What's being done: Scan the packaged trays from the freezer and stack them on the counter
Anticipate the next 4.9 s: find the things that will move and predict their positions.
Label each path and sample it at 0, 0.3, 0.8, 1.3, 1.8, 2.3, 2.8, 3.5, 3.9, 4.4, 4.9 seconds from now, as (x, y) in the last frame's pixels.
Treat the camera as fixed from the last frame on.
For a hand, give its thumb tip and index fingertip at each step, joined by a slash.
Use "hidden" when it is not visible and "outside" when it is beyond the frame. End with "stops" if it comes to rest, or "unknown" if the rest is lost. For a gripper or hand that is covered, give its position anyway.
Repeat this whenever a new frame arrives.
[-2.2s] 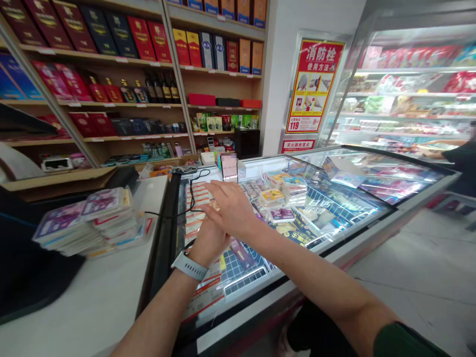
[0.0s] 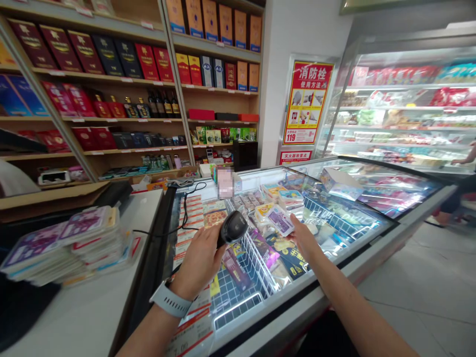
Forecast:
purple-label packaged tray: (280, 220) (269, 207) (257, 208) (258, 207) (258, 207) (256, 208) stops
right hand: (290, 216)/(281, 226) (277, 204)/(269, 207) (268, 206)/(261, 211) (270, 204)/(260, 207) (268, 207)/(259, 213) (267, 207)/(257, 212) (264, 208)/(256, 215) stops

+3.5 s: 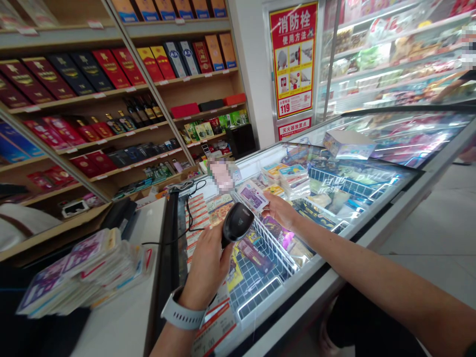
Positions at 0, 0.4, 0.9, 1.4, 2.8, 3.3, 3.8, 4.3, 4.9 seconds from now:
black handheld barcode scanner: (237, 223) (236, 223) (237, 223) (236, 224) (233, 222) (236, 225) (235, 223) (226, 234) (232, 224)
purple-label packaged tray: (253, 197) (253, 197) (253, 197) (253, 197) (123, 234) (74, 261) (31, 285) stops
right hand: (263, 192)/(256, 202) (264, 193)/(256, 202) (264, 193)/(256, 202) (263, 194)/(256, 201) (98, 262)/(114, 234) outside outside (180, 203)/(197, 190) (266, 205)/(262, 187)

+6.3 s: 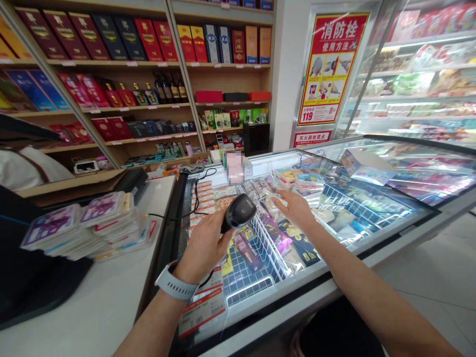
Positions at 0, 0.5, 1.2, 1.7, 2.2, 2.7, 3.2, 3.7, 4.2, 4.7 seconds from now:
black handheld barcode scanner: (239, 212) (239, 214) (241, 214) (244, 215) (246, 216) stops
left hand: (232, 228)/(232, 210) (233, 229)/(233, 210) (236, 229)/(236, 209) (235, 232)/(238, 211) (236, 233)/(240, 212) stops

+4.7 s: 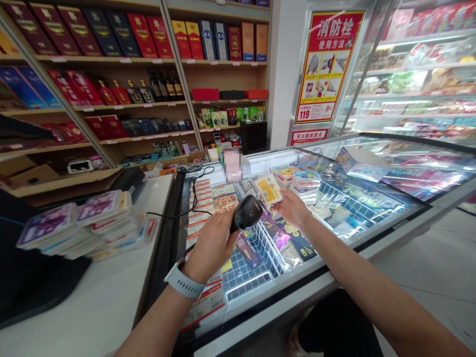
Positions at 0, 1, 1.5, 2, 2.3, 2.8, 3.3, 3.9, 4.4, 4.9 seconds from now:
black handheld barcode scanner: (246, 213) (248, 214) (247, 211) (245, 208) (234, 230) (244, 214) stops
yellow-label packaged tray: (269, 190) (112, 195) (49, 207) (66, 208) stops
left hand: (238, 229)/(241, 209) (241, 231)/(245, 222) unknown
right hand: (280, 191)/(270, 189) (109, 211)/(124, 191) (66, 214)/(57, 195) (95, 211)/(93, 188) (174, 202)/(172, 179) (272, 187)/(271, 178) (270, 202)/(273, 187) (270, 211)/(264, 201) (270, 209)/(268, 196) (267, 207)/(275, 194)

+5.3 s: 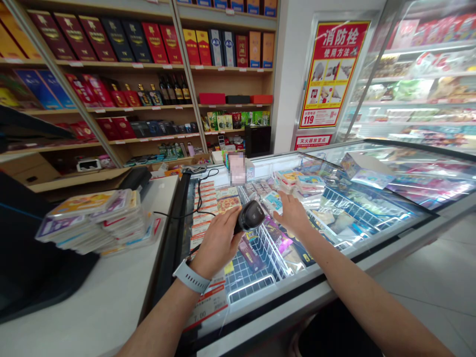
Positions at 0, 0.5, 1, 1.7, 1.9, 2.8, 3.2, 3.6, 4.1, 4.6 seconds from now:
blue-label packaged tray: (274, 202) (273, 201) (269, 201) (270, 191) (271, 188) stops
right hand: (276, 211)/(279, 193) (276, 209)/(279, 192) (276, 212)/(277, 193) (275, 204)/(279, 186) (276, 201)/(282, 184) (279, 198)/(287, 182) (277, 199)/(284, 183) stops

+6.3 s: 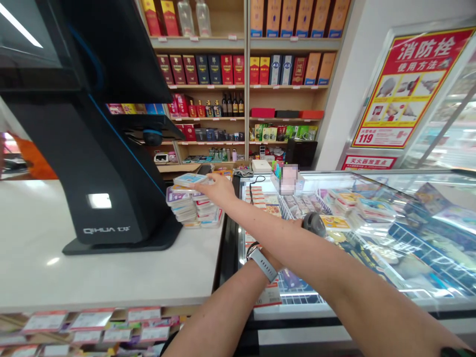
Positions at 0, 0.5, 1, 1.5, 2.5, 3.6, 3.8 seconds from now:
black handheld barcode scanner: (312, 224) (312, 225) (301, 231) (310, 221) stops
yellow-label packaged tray: (335, 223) (335, 223) (335, 223) (335, 223) (326, 222) (325, 227) (327, 222)
left hand: (308, 236)/(310, 232) (306, 237)/(306, 228) (302, 236)/(306, 220) (300, 233)/(304, 212) stops
right hand: (189, 185)/(205, 179) (192, 189)/(212, 174) (284, 184)/(286, 168) (350, 215)/(344, 206) (328, 231)/(327, 216) (326, 236)/(326, 218) (327, 231)/(330, 213)

